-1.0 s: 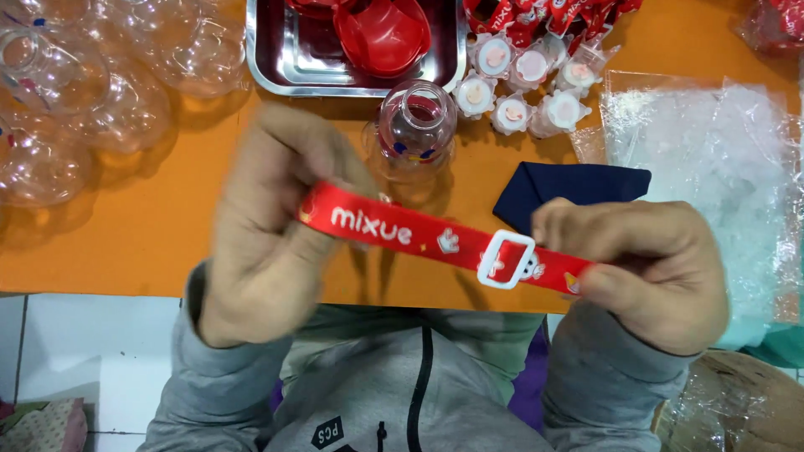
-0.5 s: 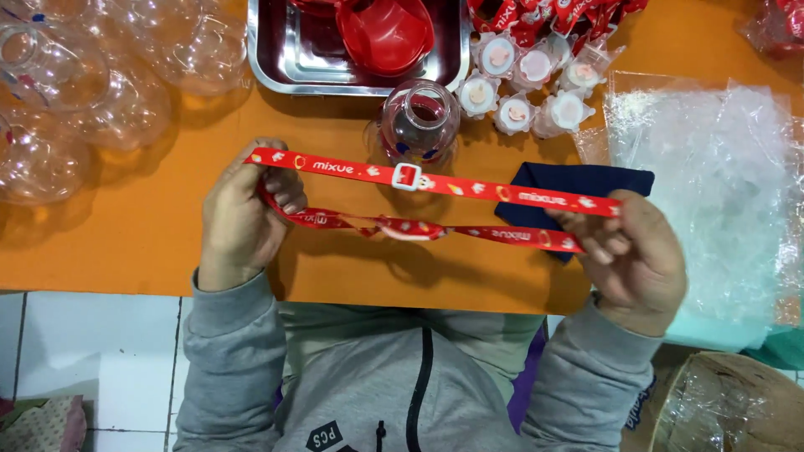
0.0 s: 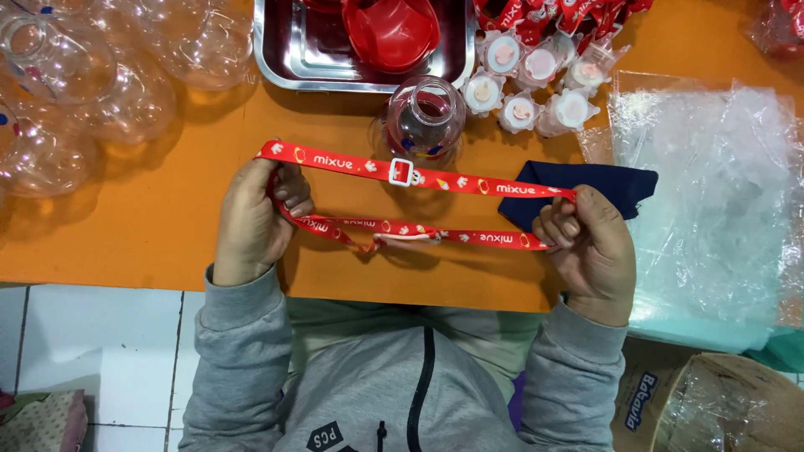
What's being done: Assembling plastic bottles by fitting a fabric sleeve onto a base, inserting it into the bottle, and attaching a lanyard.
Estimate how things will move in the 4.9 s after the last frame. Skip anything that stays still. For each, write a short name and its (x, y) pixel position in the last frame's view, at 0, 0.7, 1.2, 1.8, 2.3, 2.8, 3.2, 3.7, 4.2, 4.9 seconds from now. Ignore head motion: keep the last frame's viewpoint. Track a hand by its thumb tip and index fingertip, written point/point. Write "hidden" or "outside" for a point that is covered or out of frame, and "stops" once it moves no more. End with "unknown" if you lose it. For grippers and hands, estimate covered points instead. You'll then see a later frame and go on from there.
red lanyard with pink ring: (415, 205) (426, 209) (420, 210) (400, 223) (421, 209) (419, 210) (412, 194) (482, 214) (458, 140) (413, 170)
left hand: (279, 152)/(283, 178) (430, 255)/(403, 187) (403, 240)/(385, 197) (357, 238)/(390, 185) (391, 229)/(398, 173) (395, 226)/(401, 173) (365, 236)/(347, 144) (483, 265)/(489, 145) (279, 104)/(263, 110) (241, 126)/(246, 148)
right hand: (581, 194)/(567, 210) (532, 186)/(521, 185) (559, 197)/(550, 199) (478, 234)/(526, 192) (452, 213)/(467, 209) (438, 230)/(440, 222) (529, 189)/(514, 159) (501, 235)/(476, 183) (680, 178)/(678, 169) (584, 216)/(572, 226)

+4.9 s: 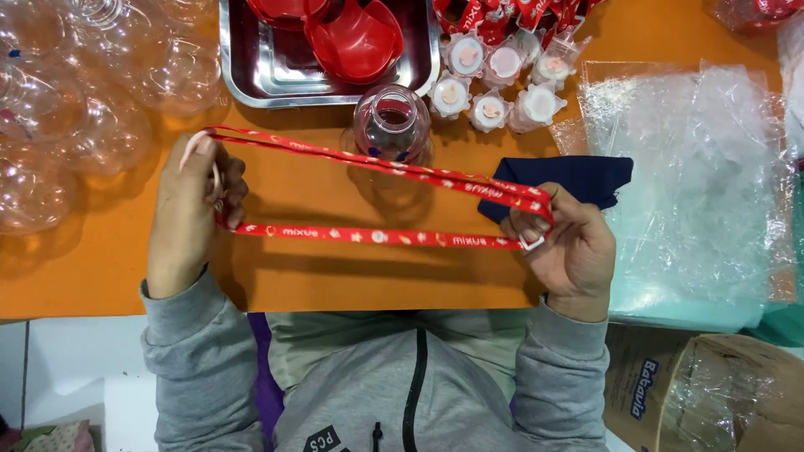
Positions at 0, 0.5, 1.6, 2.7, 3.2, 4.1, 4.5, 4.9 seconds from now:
red lanyard with pink ring: (383, 173) (354, 201) (381, 197) (356, 186) (383, 213) (421, 217) (406, 200) (398, 192)
left hand: (209, 145)/(217, 166) (169, 187)/(189, 168) (238, 199)/(231, 182) (173, 158)/(181, 153) (321, 194)/(335, 174) (397, 218)/(403, 193) (355, 156)/(356, 150) (376, 123)/(367, 122)
right hand: (557, 205)/(546, 215) (518, 221)/(510, 240) (585, 191)/(548, 201) (535, 213)/(526, 210) (485, 221)/(481, 210) (464, 217)/(453, 224) (423, 155)/(421, 160) (423, 126)/(420, 151)

